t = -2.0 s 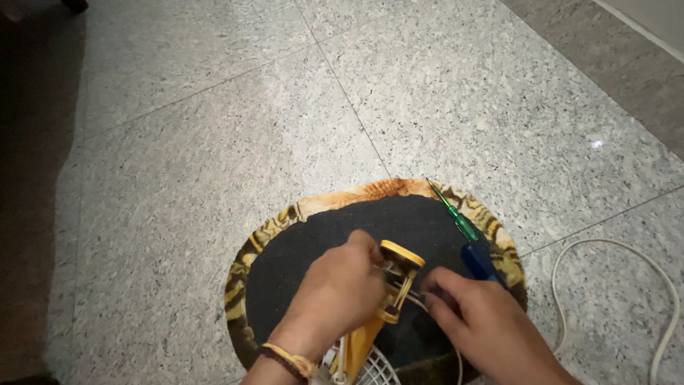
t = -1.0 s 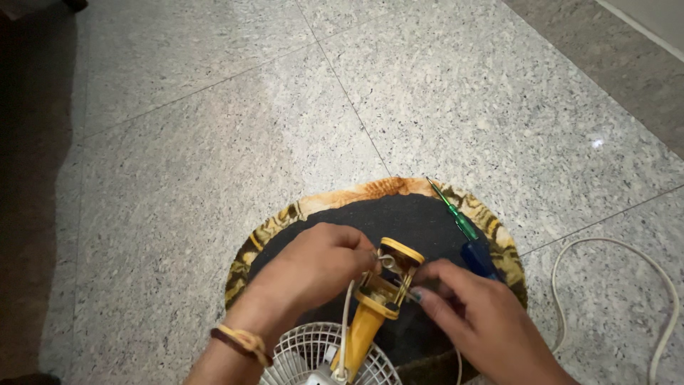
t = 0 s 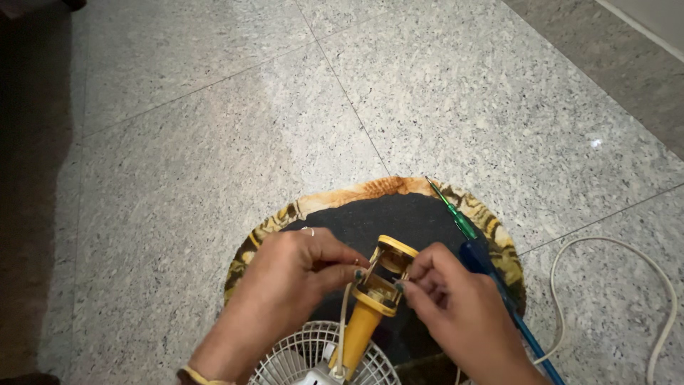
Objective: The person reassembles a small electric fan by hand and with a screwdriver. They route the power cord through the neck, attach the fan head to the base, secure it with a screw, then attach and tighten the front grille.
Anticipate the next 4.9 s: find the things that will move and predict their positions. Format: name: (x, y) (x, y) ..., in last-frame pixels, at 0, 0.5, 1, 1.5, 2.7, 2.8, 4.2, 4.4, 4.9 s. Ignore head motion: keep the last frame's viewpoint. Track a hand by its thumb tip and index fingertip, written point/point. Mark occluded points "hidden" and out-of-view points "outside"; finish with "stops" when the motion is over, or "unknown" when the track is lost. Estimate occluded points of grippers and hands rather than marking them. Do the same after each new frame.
small yellow clip fan with white grille and cord: (366, 319) (368, 322) (365, 325) (372, 325) (370, 327) (371, 326) (373, 323) (370, 323) (386, 309)
left hand: (360, 271)/(363, 263) (385, 283)/(390, 264) (377, 281)/(380, 267) (388, 278)/(389, 259) (385, 288)/(386, 271) (384, 286)/(386, 270) (379, 278)/(366, 278) (376, 282)/(372, 276) (374, 277)/(378, 279)
right hand: (404, 286)/(415, 274) (425, 278)/(431, 268) (419, 304)/(421, 293) (426, 296)/(422, 282) (421, 297)/(416, 284) (420, 298)/(417, 285) (396, 300)/(395, 276) (408, 297)/(396, 271) (416, 297)/(396, 272)

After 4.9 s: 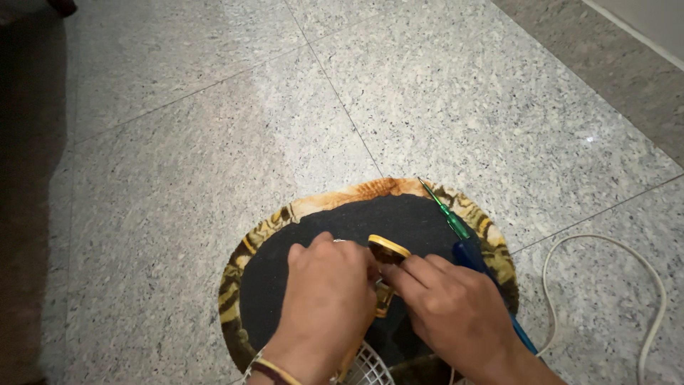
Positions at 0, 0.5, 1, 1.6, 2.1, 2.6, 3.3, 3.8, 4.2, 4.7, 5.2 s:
small yellow clip fan with white grille and cord: (378, 308) (382, 294) (373, 309) (376, 313) (371, 319) (366, 327) (370, 326) (372, 323) (362, 324) (370, 331) (363, 329)
left hand: (367, 277)/(371, 278) (367, 278)/(358, 274) (353, 273)/(350, 273) (357, 280)/(357, 277) (361, 287)/(360, 284) (354, 275)/(358, 282) (358, 277)/(338, 263) (366, 284)/(360, 285) (370, 288)/(369, 286) (374, 281)/(364, 277) (374, 283)/(370, 285)
right hand: (408, 296)/(389, 271) (409, 286)/(415, 272) (407, 296)/(409, 281) (408, 295)/(409, 282) (407, 299)/(408, 284) (407, 296)/(400, 280) (410, 299)/(407, 284) (410, 292)/(417, 279) (410, 296)/(419, 291) (413, 300)/(411, 286) (422, 300)/(421, 296)

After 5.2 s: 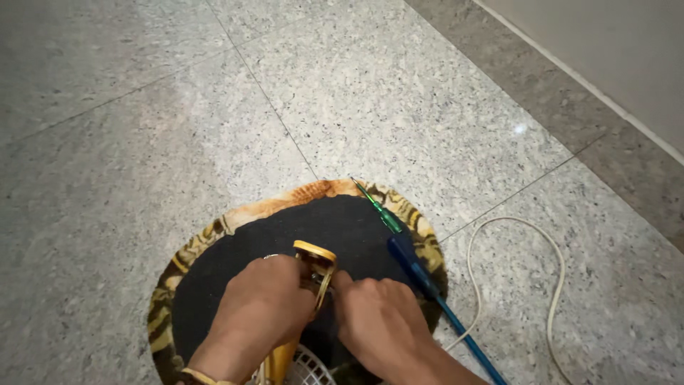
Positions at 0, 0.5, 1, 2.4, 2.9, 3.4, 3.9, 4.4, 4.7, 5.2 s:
thin metal bolt: (326, 289) (325, 287) (324, 285) (312, 283) (314, 285) (314, 285) (321, 287) stops
left hand: (299, 291)/(298, 293) (293, 280)/(285, 286) (289, 290)/(304, 287) (294, 289)/(287, 290) (293, 297)/(289, 296) (296, 299)/(290, 305) (295, 299)/(291, 299) (295, 295)/(292, 295) stops
right hand: (349, 302)/(348, 297) (339, 300)/(337, 291) (341, 296)/(350, 301) (327, 288)/(332, 296) (328, 292)/(327, 285) (329, 295)/(325, 286) (340, 296)/(325, 292) (339, 295)/(323, 285) (339, 295)/(327, 287) (329, 305)/(327, 291)

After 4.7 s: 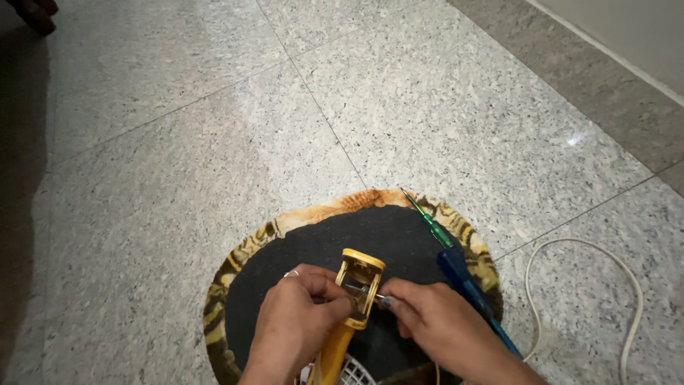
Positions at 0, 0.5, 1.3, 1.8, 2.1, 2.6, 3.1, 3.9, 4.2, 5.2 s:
thin metal bolt: (369, 293) (372, 297) (376, 298) (375, 297) (374, 300) (384, 300) (377, 299) (377, 295) stops
right hand: (392, 306)/(379, 296) (383, 315)/(380, 300) (539, 272)/(534, 247) (541, 290)/(538, 261) (546, 291)/(545, 259) (399, 315)/(399, 299) (395, 311)/(386, 293) (397, 296)/(395, 319) (389, 308)/(386, 320) (388, 298)/(393, 322)

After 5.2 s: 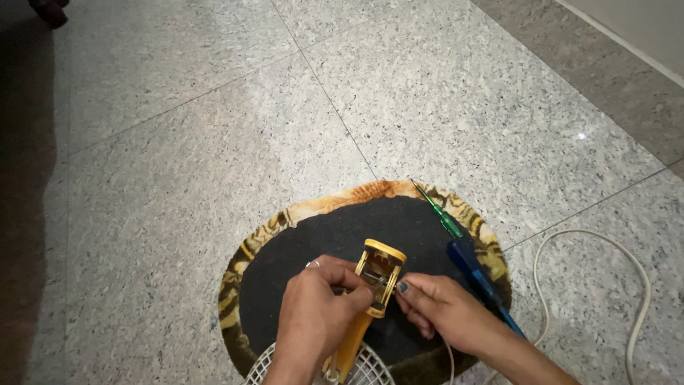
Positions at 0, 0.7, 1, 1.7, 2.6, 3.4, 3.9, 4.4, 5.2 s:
small yellow clip fan with white grille and cord: (359, 326) (358, 325) (359, 326) (355, 325) (353, 322) (314, 329) (381, 292) (392, 310) (395, 311)
left hand: (368, 295)/(363, 292) (367, 289)/(363, 285) (365, 289)/(349, 273) (362, 283)/(350, 259) (343, 273)/(353, 269) (288, 273)/(288, 268) (359, 239)/(359, 231) (422, 259)/(415, 248) (418, 269)/(414, 253)
right hand: (400, 286)/(405, 310) (403, 297)/(406, 290) (396, 292)/(401, 307) (399, 295)/(396, 286) (396, 289)/(411, 253) (341, 296)/(347, 250) (411, 264)/(402, 249) (463, 291)/(456, 284) (467, 290)/(466, 283)

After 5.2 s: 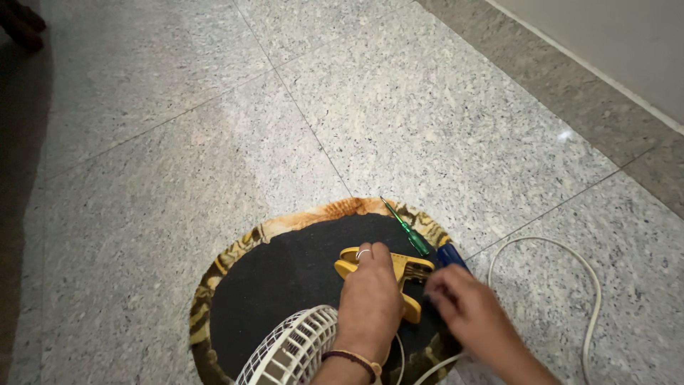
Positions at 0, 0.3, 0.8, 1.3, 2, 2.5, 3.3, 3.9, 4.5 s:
small yellow clip fan with white grille and cord: (363, 321) (367, 325) (392, 318) (393, 320) (407, 323) (410, 322) (406, 322) (397, 323) (393, 322)
left hand: (385, 279)/(380, 263) (392, 280)/(386, 266) (392, 264)/(390, 264) (393, 275)/(386, 253) (389, 269)/(380, 256) (390, 273)/(403, 281) (385, 258)/(405, 282) (359, 259)/(377, 280) (343, 261)/(364, 277)
right hand: (432, 297)/(431, 290) (419, 268)/(415, 263) (408, 271)/(410, 266) (407, 273)/(406, 267) (429, 267)/(428, 265) (434, 273)/(432, 273) (434, 284)/(431, 280) (413, 287)/(411, 281) (397, 286)/(397, 281)

